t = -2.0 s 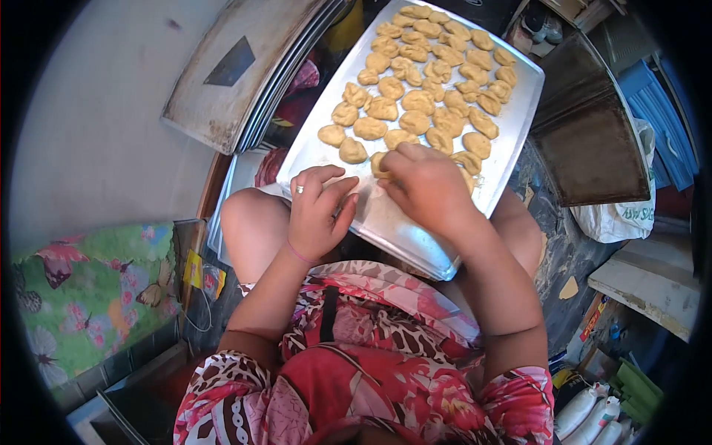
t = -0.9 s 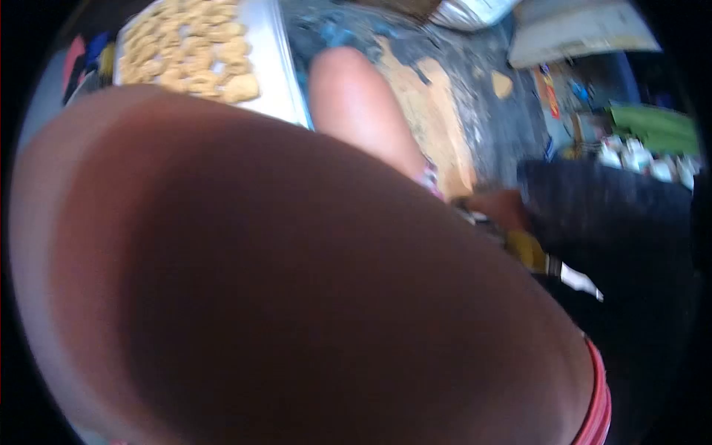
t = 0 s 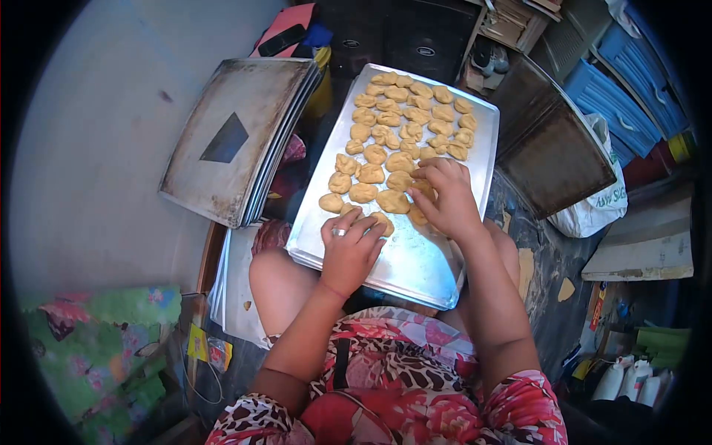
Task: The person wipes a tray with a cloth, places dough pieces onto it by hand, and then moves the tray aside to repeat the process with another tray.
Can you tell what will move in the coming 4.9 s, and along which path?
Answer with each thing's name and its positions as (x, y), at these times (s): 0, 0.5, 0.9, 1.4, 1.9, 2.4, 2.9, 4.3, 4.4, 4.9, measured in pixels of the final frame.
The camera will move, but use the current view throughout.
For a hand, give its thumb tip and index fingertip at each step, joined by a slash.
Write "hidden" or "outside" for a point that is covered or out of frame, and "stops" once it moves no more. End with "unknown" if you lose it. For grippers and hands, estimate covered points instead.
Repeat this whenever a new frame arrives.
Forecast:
yellow bucket with white contents: hidden hidden hidden hidden hidden (537, 431) (537, 431) (537, 431) (538, 433) outside
left hand: (380, 240)/(381, 225) (389, 239)/(383, 218) (389, 229)/(366, 195) (382, 200)/(351, 165) (298, 245)/(260, 212) unknown
right hand: (416, 189)/(419, 174) (409, 182)/(418, 145) unknown

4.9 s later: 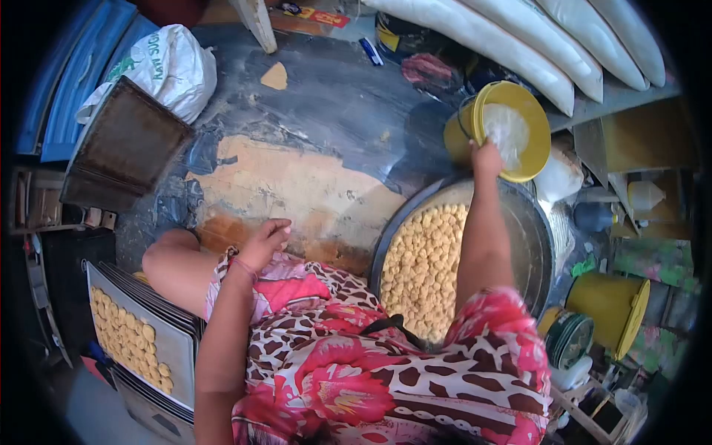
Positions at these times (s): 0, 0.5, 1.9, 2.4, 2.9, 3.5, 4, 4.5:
large black basin of dough pieces: (462, 261) (457, 257) hidden (430, 258) (449, 253) (407, 249) (402, 237) (402, 237)
left hand: (289, 228)/(291, 223) (367, 257)/(361, 232) (280, 229)/(282, 222) (314, 248)/(309, 243) (297, 225)/(292, 218) (295, 225)/(296, 213) (279, 227)/(276, 220) (279, 219)/(274, 214)
right hand: (470, 140)/(486, 138) (469, 169)/(496, 179) (396, 247)/(410, 236) (385, 224)/(394, 211) (441, 156)/(455, 161) (374, 247)/(388, 244) (371, 143)/(387, 131) (523, 142)/(517, 139)

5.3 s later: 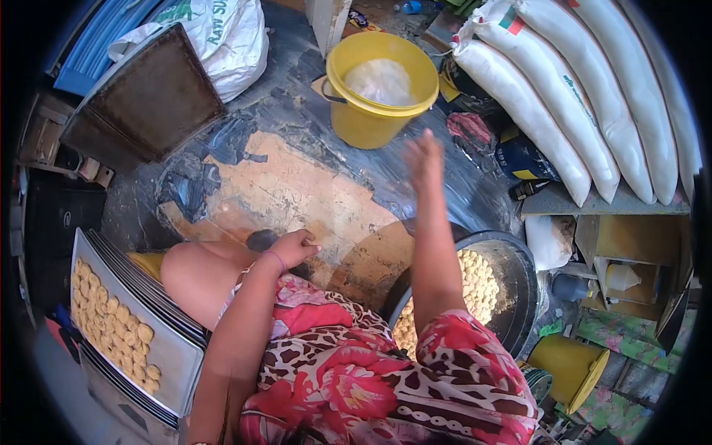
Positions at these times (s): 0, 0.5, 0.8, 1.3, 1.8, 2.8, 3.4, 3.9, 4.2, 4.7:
large black basin of dough pieces: (469, 295) (446, 288) (448, 272) (340, 236) (353, 196) (370, 199) (359, 180) (324, 156) stops
yellow bucket with white contents: (378, 89) (378, 89) (378, 89) (378, 89) (333, 63) (576, 222) (506, 324) stops
left hand: (318, 247)/(310, 238) (334, 246)/(327, 236) (328, 233)/(328, 227) (320, 238)/(318, 230) (306, 219)/(281, 205) (257, 201)/(268, 205) (234, 201)/(250, 200) (249, 205)/(231, 194) (269, 218)/(257, 207) (294, 204)/(284, 194)
right hand: (425, 133)/(432, 137) (468, 235)/(476, 231) (466, 239)/(472, 231) (340, 206)/(371, 179) (333, 74)/(363, 69) (596, 265)/(594, 259) (461, 237)/(461, 242) (395, 234)/(428, 222) (353, 153)/(369, 135) (328, 170)/(337, 148)

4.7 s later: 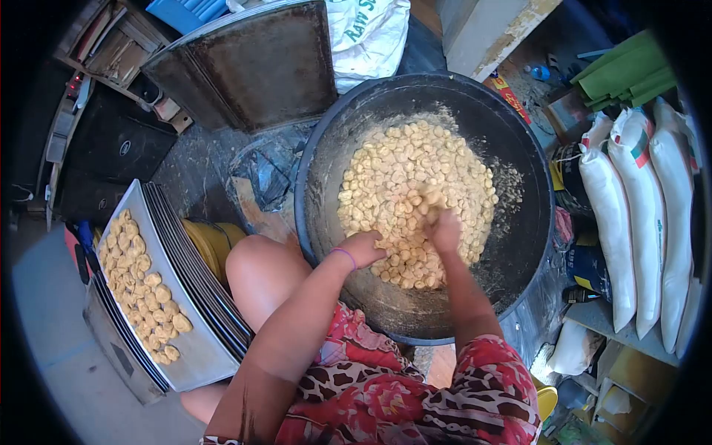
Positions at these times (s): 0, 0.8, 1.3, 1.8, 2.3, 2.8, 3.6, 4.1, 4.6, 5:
left hand: (387, 252)/(378, 234) (385, 232)/(375, 219) (384, 229)/(375, 218) (381, 222)/(372, 214) (382, 220)/(370, 214) (381, 219)/(369, 211) (371, 209)/(361, 205) (368, 200)/(360, 196) (363, 184)/(360, 188) (366, 180)/(371, 190)
right hand: (423, 219)/(439, 201) (393, 206)/(408, 186) (380, 221)/(387, 197) (381, 198)/(398, 175) (404, 168)/(427, 157) (408, 163)/(435, 156) (370, 237)/(369, 220) (367, 199)/(380, 177) (386, 180)/(374, 177) (381, 180)/(377, 171)

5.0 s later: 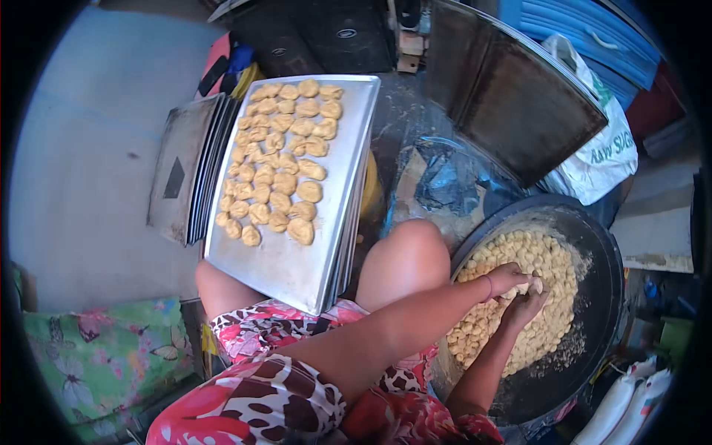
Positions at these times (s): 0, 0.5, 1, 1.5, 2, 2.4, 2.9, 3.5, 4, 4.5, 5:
handful of dough pieces: (523, 287) (518, 287) (513, 281) (509, 275) (511, 272) (505, 266) (500, 300) (313, 333) (235, 295) (241, 285) (236, 296)
small dough piece: hidden hidden hidden hidden hidden hidden hidden hidden hidden (271, 261) (292, 252)
left hand: (533, 273)/(521, 278) (528, 256)/(530, 272) (527, 262)/(525, 266) (521, 255)/(517, 257) (522, 255)/(520, 257) (516, 249)/(512, 248) (514, 278)/(518, 286) (308, 309)/(334, 299) (221, 284)/(234, 271) (229, 272)/(242, 263) (228, 286)/(239, 276)
right hand: (539, 282)/(540, 272) (546, 287)/(540, 276) (528, 279)/(540, 281) (524, 297)/(539, 304) (510, 288)/(522, 291) (490, 285)/(502, 280) (540, 322)/(533, 298) (315, 317)/(314, 290) (270, 260)/(265, 250) (247, 267)/(246, 249) (286, 258)/(287, 247)

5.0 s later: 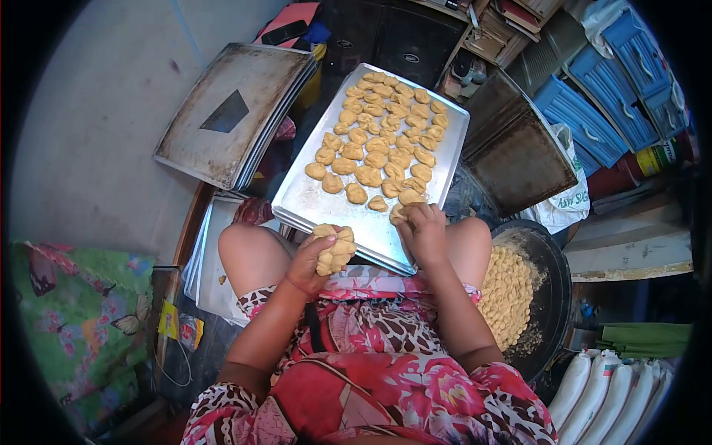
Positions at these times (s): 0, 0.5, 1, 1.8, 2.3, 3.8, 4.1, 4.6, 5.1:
handful of dough pieces: (334, 248) (307, 255) (302, 254) (324, 255) (326, 248) (297, 242) (307, 238) (317, 226) (335, 257)
small dough piece: hidden hidden hidden hidden hidden (327, 198) (341, 201) (352, 211) (347, 211)
left hand: (333, 235)/(340, 228) (297, 242)/(308, 236) (289, 243)/(301, 236) (313, 246)/(322, 240) (313, 240)/(325, 234) (293, 223)/(300, 215) (303, 217)/(308, 208) (316, 206)/(318, 198) (341, 243)/(348, 227)
right hand: (401, 218)/(406, 208) (351, 295)/(353, 293) (354, 296)/(353, 294) (367, 254)/(369, 253) (357, 259)/(358, 257) (327, 202)/(329, 194) (338, 202)/(341, 197) (357, 209)/(360, 204) (357, 241)/(349, 227)

